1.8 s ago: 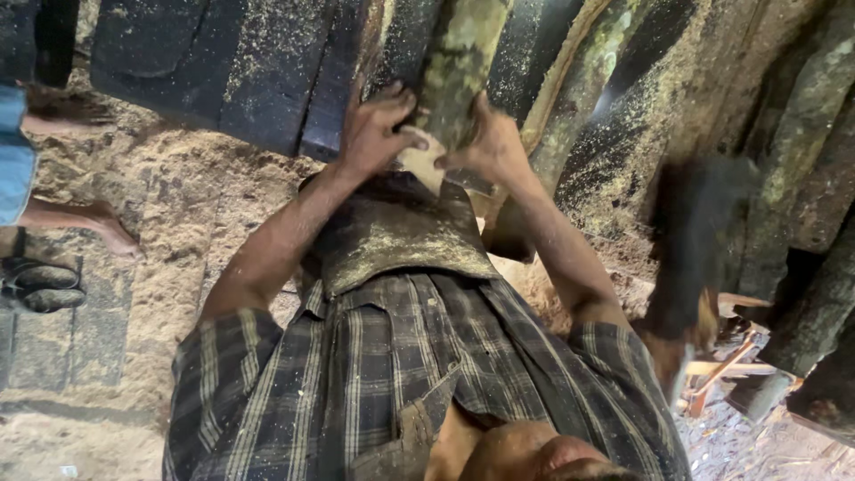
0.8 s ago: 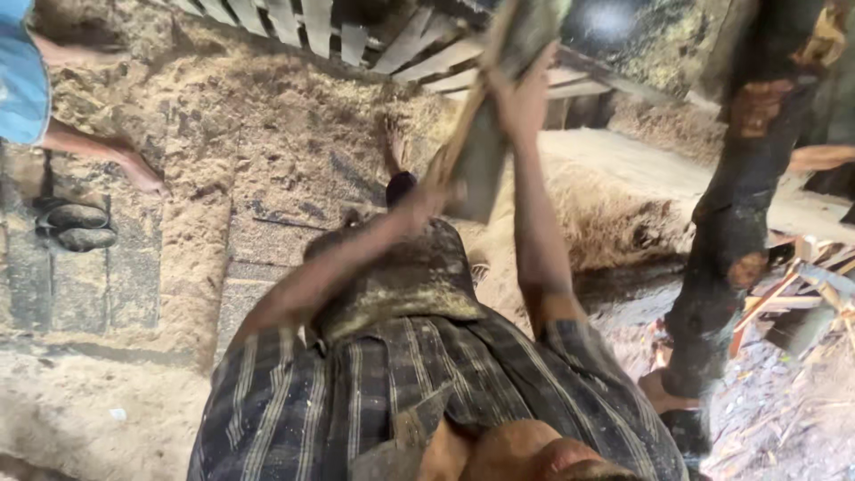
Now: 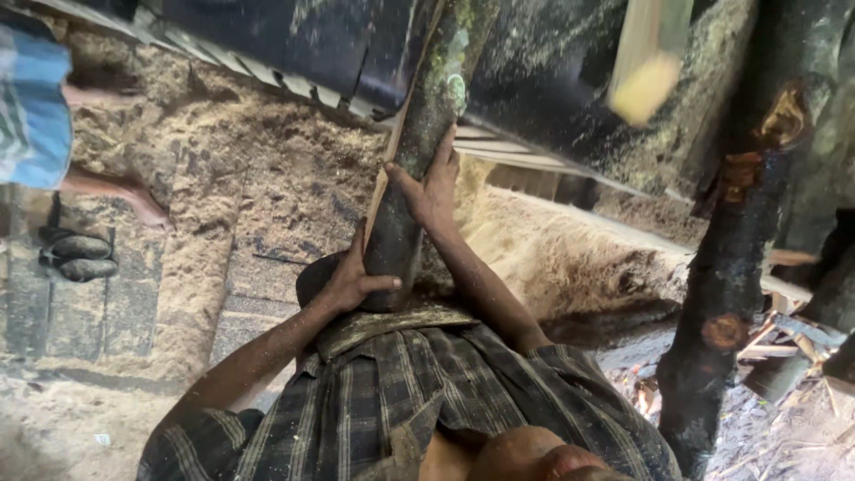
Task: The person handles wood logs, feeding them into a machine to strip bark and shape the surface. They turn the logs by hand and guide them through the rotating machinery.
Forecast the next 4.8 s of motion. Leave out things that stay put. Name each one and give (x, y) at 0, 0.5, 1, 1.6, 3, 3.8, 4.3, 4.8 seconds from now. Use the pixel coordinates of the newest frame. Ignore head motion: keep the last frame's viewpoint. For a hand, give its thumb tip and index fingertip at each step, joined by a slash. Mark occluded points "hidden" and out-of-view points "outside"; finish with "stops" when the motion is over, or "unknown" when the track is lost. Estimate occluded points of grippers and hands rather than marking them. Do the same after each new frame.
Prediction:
mossy green log with pale cut end: (651, 56) (651, 56) (651, 56) (576, 79) outside outside hidden hidden
grey-green log with a sawn side: (425, 147) (402, 118) outside outside hidden hidden hidden hidden
dark crooked log with orange knots: (737, 234) (737, 234) (737, 234) (737, 234) (737, 234) (737, 234) (642, 322) (595, 267)
left hand: (397, 281)/(362, 213) (372, 248)/(354, 172) (370, 105)/(368, 74) (430, 9)/outside (355, 110)/(345, 60) unknown
right hand: (389, 165)/(461, 120) (391, 205)/(434, 134) (410, 104)/(432, 40) (562, 59)/(625, 20) (361, 144)/(412, 72) (416, 7)/outside (559, 272)/(575, 279) (471, 183)/(500, 187)

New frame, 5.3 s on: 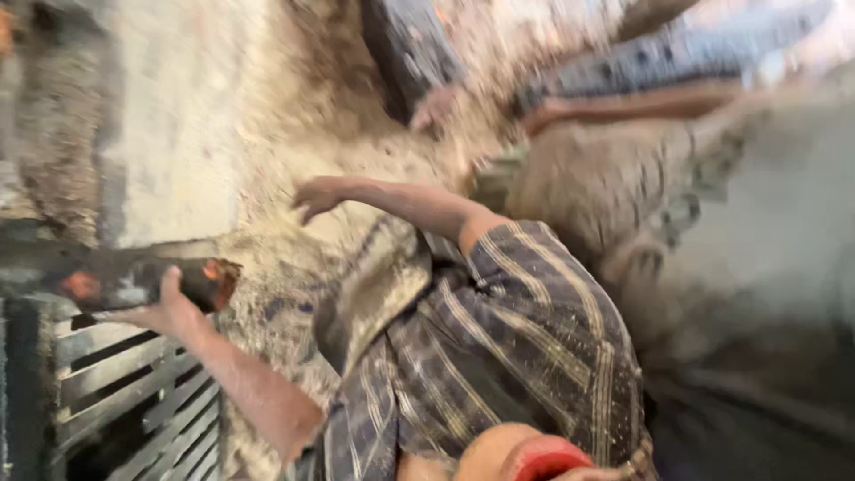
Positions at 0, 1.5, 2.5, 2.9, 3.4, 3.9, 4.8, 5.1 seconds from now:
dark crooked log with orange knots: (114, 278) (248, 77) outside (243, 170) (157, 321) (163, 283) (149, 260) (120, 270)
left hand: (173, 274)/(107, 313) (251, 141)/(243, 128) (413, 135)/(400, 123) (375, 221)/(372, 202) (250, 372)/(264, 326) (282, 434)/(244, 424) (256, 442)/(224, 448) (222, 450)/(188, 456)
right hand: (302, 230)/(292, 210) (458, 125)/(464, 126) (348, 33)/(326, 84) (338, 148)/(321, 120) (247, 250)/(251, 217) (274, 287)/(288, 290) (239, 297)/(252, 302) (202, 296)/(224, 304)

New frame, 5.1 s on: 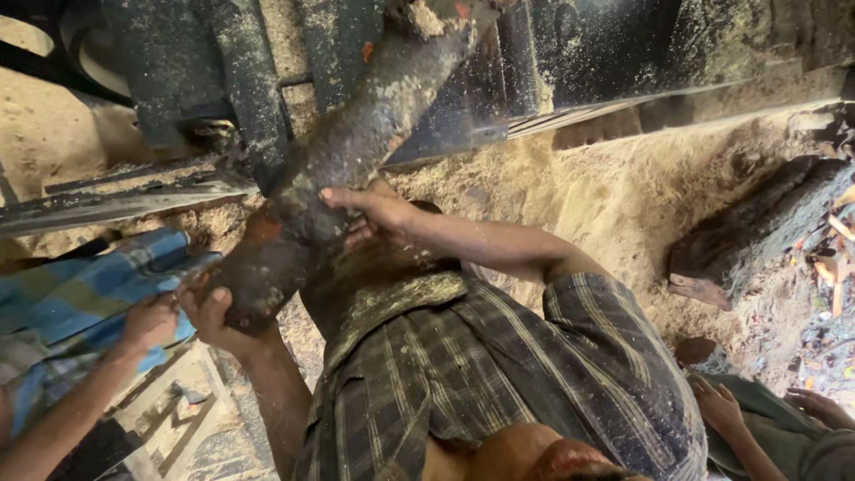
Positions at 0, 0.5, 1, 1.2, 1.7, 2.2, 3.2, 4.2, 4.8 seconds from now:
dark crooked log with orange knots: (350, 154) (326, 138) (333, 207) (357, 201) (445, 95) (449, 94) (419, 148) (408, 97) (368, 34)
left hand: (222, 295)/(199, 271) (269, 258)/(253, 274) (272, 397)/(268, 403) (287, 389)/(242, 374) (443, 194)/(388, 143) (454, 163)/(450, 131) (466, 286)/(450, 249) (456, 238)/(436, 199) (420, 152)/(410, 133)
right hand: (332, 195)/(332, 211) (328, 159)/(340, 148) (363, 254)/(366, 214) (388, 243)/(367, 224) (454, 157)/(429, 152) (445, 145)/(458, 116) (444, 260)/(447, 215) (441, 214)/(431, 181) (391, 115)/(400, 102)

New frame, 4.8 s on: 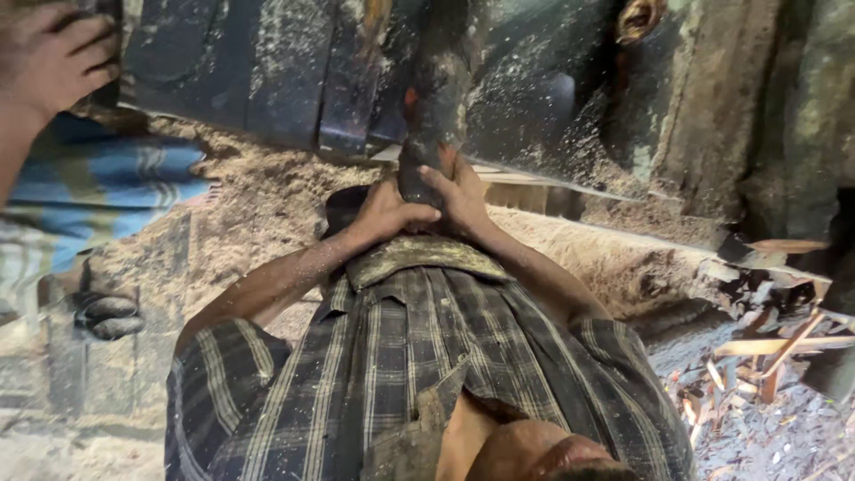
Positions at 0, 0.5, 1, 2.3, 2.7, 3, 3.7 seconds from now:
dark crooked log with orange knots: (438, 94) (441, 63) (460, 30) (522, 71) (485, 141) (464, 233) (464, 247)
left hand: (432, 218)/(424, 191) (439, 152)/(419, 132) (457, 48)/(433, 22) (283, 44)/(268, 23) (414, 145)/(393, 115) (422, 296)/(417, 276) (435, 324)/(428, 299)
right hand: (423, 173)/(430, 161) (436, 101)/(440, 100) (495, 0)/(489, 11) (520, 44)/(542, 36) (450, 153)/(508, 100) (436, 318)/(495, 267) (443, 334)/(494, 282)

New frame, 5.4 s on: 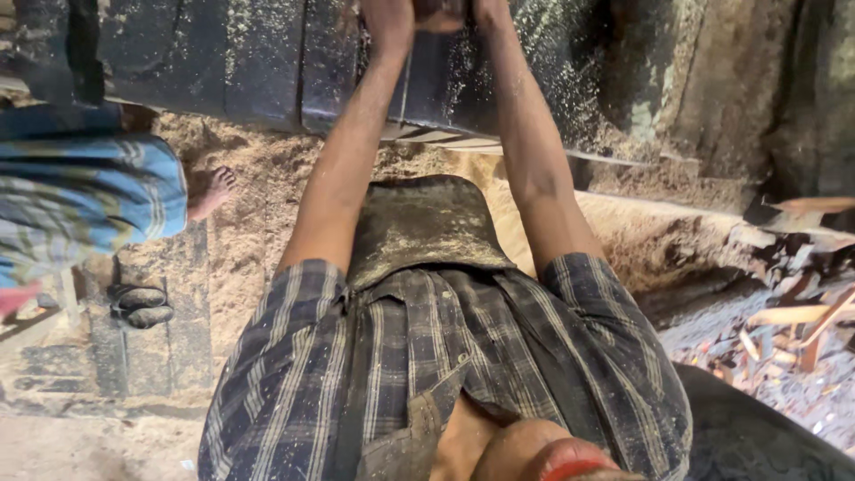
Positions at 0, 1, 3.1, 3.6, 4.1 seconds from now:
dark crooked log with orange knots: (438, 13) (516, 19) hidden hidden hidden
dark log with white lichen patches: (641, 67) (641, 67) (656, 73) (584, 137) (369, 263)
left hand: outside (406, 195)/(389, 161) unknown
right hand: outside outside (645, 48)/(665, 42) (520, 97)/(588, 48) (334, 379)/(402, 295)

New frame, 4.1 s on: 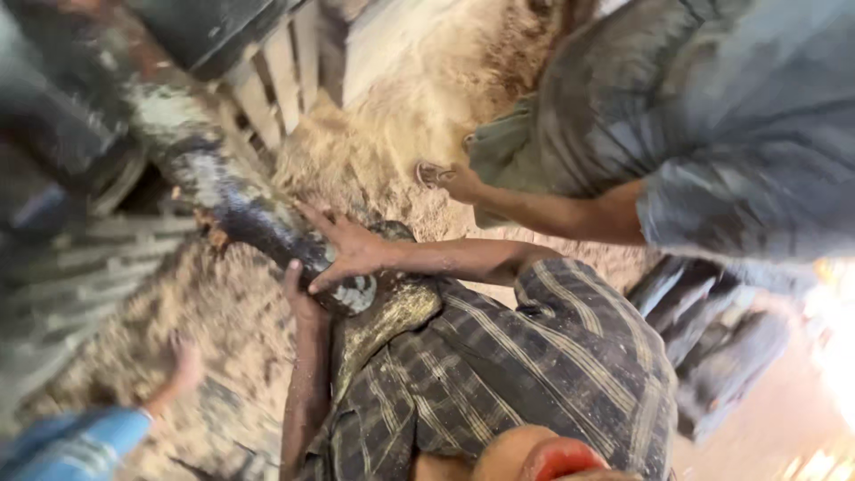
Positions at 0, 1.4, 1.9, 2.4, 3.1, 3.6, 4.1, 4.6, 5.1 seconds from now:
dark log with white lichen patches: (220, 180) (100, 163) (49, 112) (53, 105) (32, 71) (1, 37) outside outside (234, 114)
left hand: (293, 262)/(307, 246) (157, 195)/(159, 185) (87, 129)/(85, 121) (53, 99)/(47, 104) (112, 112)/(123, 120) (52, 58)/(74, 63) (126, 149)/(81, 137) (119, 151)/(75, 141) (263, 174)/(199, 155)
right hand: (314, 295)/(300, 203) (182, 210)/(155, 133) (115, 142)/(88, 67) (79, 108)/(54, 29) (94, 83)/(95, 43) (39, 11)/outside unknown

